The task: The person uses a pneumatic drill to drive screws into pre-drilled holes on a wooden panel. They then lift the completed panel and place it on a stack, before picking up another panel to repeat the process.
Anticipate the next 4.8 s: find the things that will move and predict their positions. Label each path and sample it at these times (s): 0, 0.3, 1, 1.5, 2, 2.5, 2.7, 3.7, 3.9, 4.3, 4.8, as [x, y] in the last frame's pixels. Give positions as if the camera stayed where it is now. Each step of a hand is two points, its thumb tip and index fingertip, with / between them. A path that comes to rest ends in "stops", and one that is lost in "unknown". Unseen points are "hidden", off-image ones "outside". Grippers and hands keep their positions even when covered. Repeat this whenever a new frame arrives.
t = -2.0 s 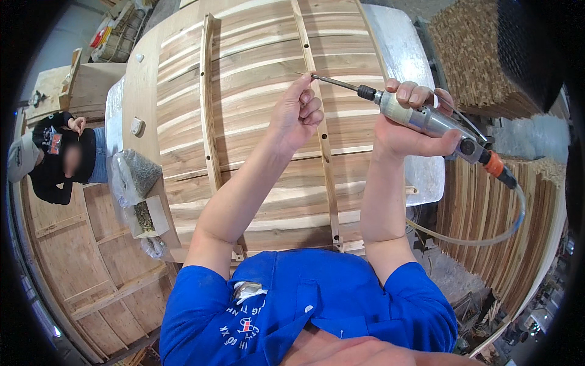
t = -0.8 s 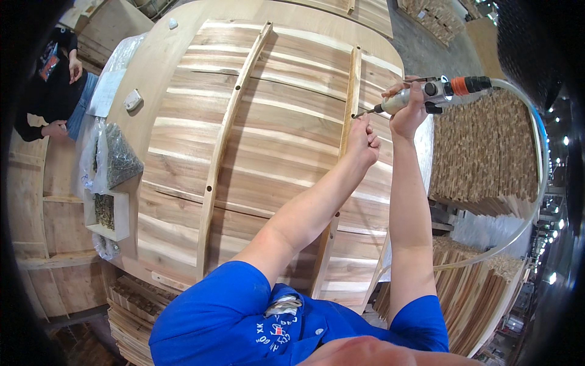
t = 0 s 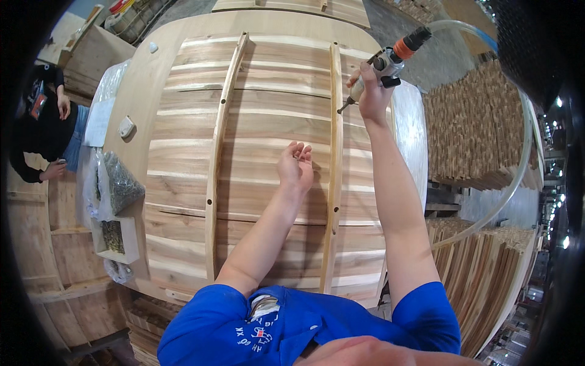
silver pneumatic screwdriver with air hose: [377, 73] [378, 72] [379, 73] [441, 152] [439, 161] [434, 155] [435, 156] [428, 89] [414, 50] [389, 21] [355, 0]
small metal screw: hidden hidden hidden [301, 147] [309, 144] [301, 145] [300, 146] [336, 64] [342, 52] [337, 44] [334, 44]
left hand: [293, 144]/[296, 144] [295, 152]/[298, 150] [301, 151]/[305, 143] [298, 143]/[303, 143] [306, 140]/[311, 142] [299, 142]/[307, 142] [298, 140]/[306, 142] [339, 66]/[342, 70] [357, 59]/[355, 59] [353, 45]/[350, 44] [352, 52]/[354, 48]
right hand: [361, 65]/[365, 69] [360, 66]/[362, 70] [367, 69]/[368, 71] [448, 154]/[424, 108] [453, 164]/[428, 122] [462, 160]/[433, 120] [462, 164]/[435, 122] [428, 80]/[421, 61] [413, 40]/[408, 33] [384, 8]/[386, 10] outside

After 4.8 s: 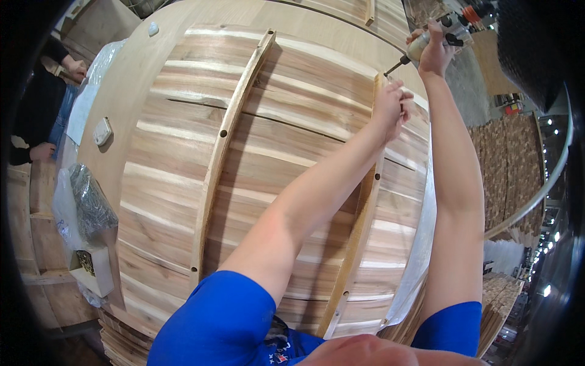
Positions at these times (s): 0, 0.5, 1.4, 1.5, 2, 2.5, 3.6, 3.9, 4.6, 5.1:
silver pneumatic screwdriver with air hose: [437, 33] [431, 38] [494, 62] [510, 83] [452, 338] [403, 296] [353, 312] stops
wooden panel with two battens: [285, 209] [285, 209] [285, 209] [285, 209] [285, 209] [278, 246] [281, 259] [283, 264] [284, 257] [285, 165]
left hand: [406, 94]/[408, 88] [372, 112]/[375, 109] [380, 119]/[381, 113] [380, 120]/[381, 113] [319, 172]/[323, 175] [215, 300]/[215, 285] [207, 330]/[193, 320] [206, 325]/[193, 316] [201, 298]/[191, 279] [215, 217]/[210, 202]
right hand: [435, 23]/[432, 29] [433, 24]/[428, 26] [505, 51]/[496, 51] [527, 78]/[518, 73] [465, 348]/[464, 344] [423, 327]/[415, 320] [319, 346]/[337, 333] [319, 341]/[339, 326] [318, 323]/[339, 309] [313, 251]/[331, 235]

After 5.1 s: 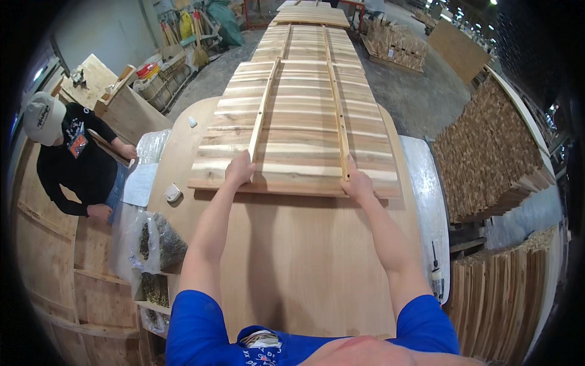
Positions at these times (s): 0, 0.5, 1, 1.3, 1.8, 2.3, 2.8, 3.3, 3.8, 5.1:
wooden panel with two battens: [300, 115] [297, 96] [300, 100] stops
left hand: [253, 167]/[248, 159] [251, 157]/[240, 150] [276, 243]/[274, 234] [279, 295]/[280, 287] [228, 310]/[242, 308] [175, 316]/[189, 311] [170, 310]/[165, 296] unknown
right hand: [345, 184]/[351, 158] [339, 193]/[353, 174] [332, 246]/[340, 229] [329, 268]/[336, 251] [326, 275]/[332, 256] [324, 302]/[334, 286] [324, 332]/[337, 317] outside outside unknown

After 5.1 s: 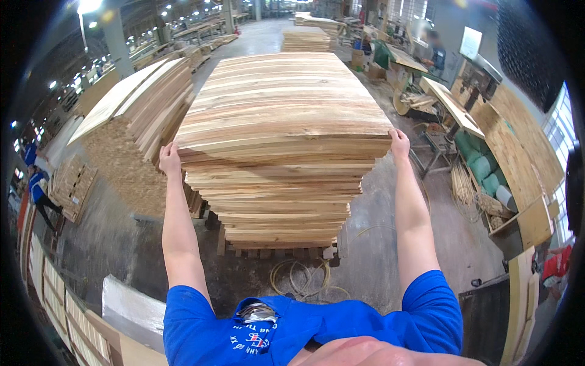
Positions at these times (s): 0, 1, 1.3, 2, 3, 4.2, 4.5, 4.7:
plain wooden panel: [282, 90] [286, 131] [293, 134] [337, 225] [258, 47] [129, 132] [37, 257] [58, 312]
left hand: [174, 142]/[172, 140] [160, 211]/[158, 203] [157, 203]/[154, 196] [107, 256]/[114, 228] [135, 17]/[130, 23] unknown
right hand: [390, 128]/[391, 126] [423, 200]/[418, 194] [427, 200]/[422, 195] [473, 210]/[472, 193] outside [400, 16]/[393, 23] [295, 11]/[290, 24] [188, 92]/[195, 103]

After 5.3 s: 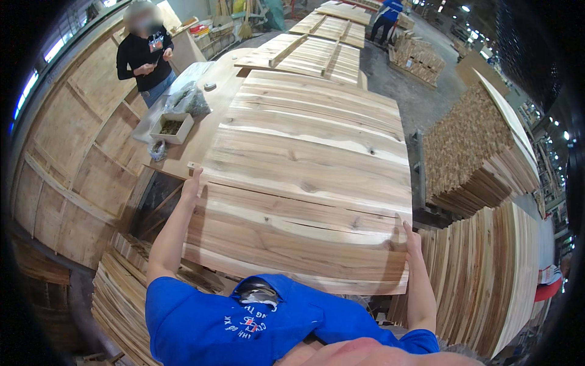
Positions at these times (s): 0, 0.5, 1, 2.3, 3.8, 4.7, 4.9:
silver pneumatic screwdriver with air hose: [373, 233] [373, 233] [373, 233] [373, 233] [387, 193] [390, 199] [407, 226]
plain wooden panel: [309, 178] [282, 145] [280, 126] [293, 122] [292, 129] stops
left hand: [202, 166]/[205, 178] [196, 130]/[195, 136] [206, 107]/[201, 115] [222, 127]/[207, 124] [285, 167]/[281, 155] [301, 174]/[303, 159] [317, 170]/[322, 159]
right hand: [405, 223]/[398, 228] [369, 172]/[367, 178] [359, 145]/[358, 152] [353, 171]/[364, 174] [381, 194]/[394, 197] [407, 190]/[380, 167] [425, 221]/[411, 191]

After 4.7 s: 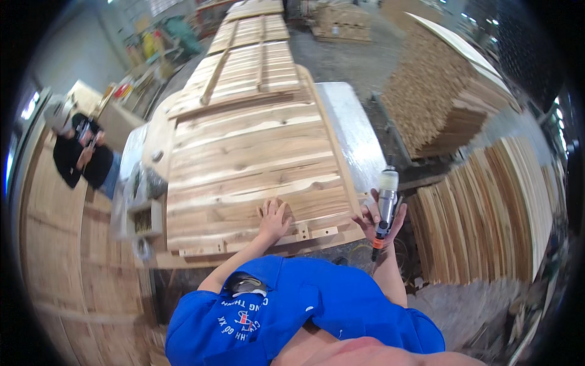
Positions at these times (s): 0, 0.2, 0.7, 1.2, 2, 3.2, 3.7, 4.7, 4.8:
silver pneumatic screwdriver with air hose: [387, 201] [418, 219] [530, 265] [536, 254] [541, 245] [542, 266] [445, 245] [325, 257] [324, 257]
left hand: [290, 218]/[285, 202] [304, 207]/[304, 192] [333, 194]/[334, 180] [328, 192]/[331, 179] [327, 190]/[330, 178] [327, 188]/[328, 173] [325, 187]/[322, 173] [317, 248]/[323, 247] [315, 248]/[322, 247]
right hand: [408, 204]/[372, 190] [436, 230]/[412, 202] [532, 253]/[534, 268] [535, 249]/[534, 260] [538, 240]/[544, 248] [543, 257]/[546, 267] [442, 252]/[442, 233] [333, 263]/[324, 246] [333, 264]/[324, 246]

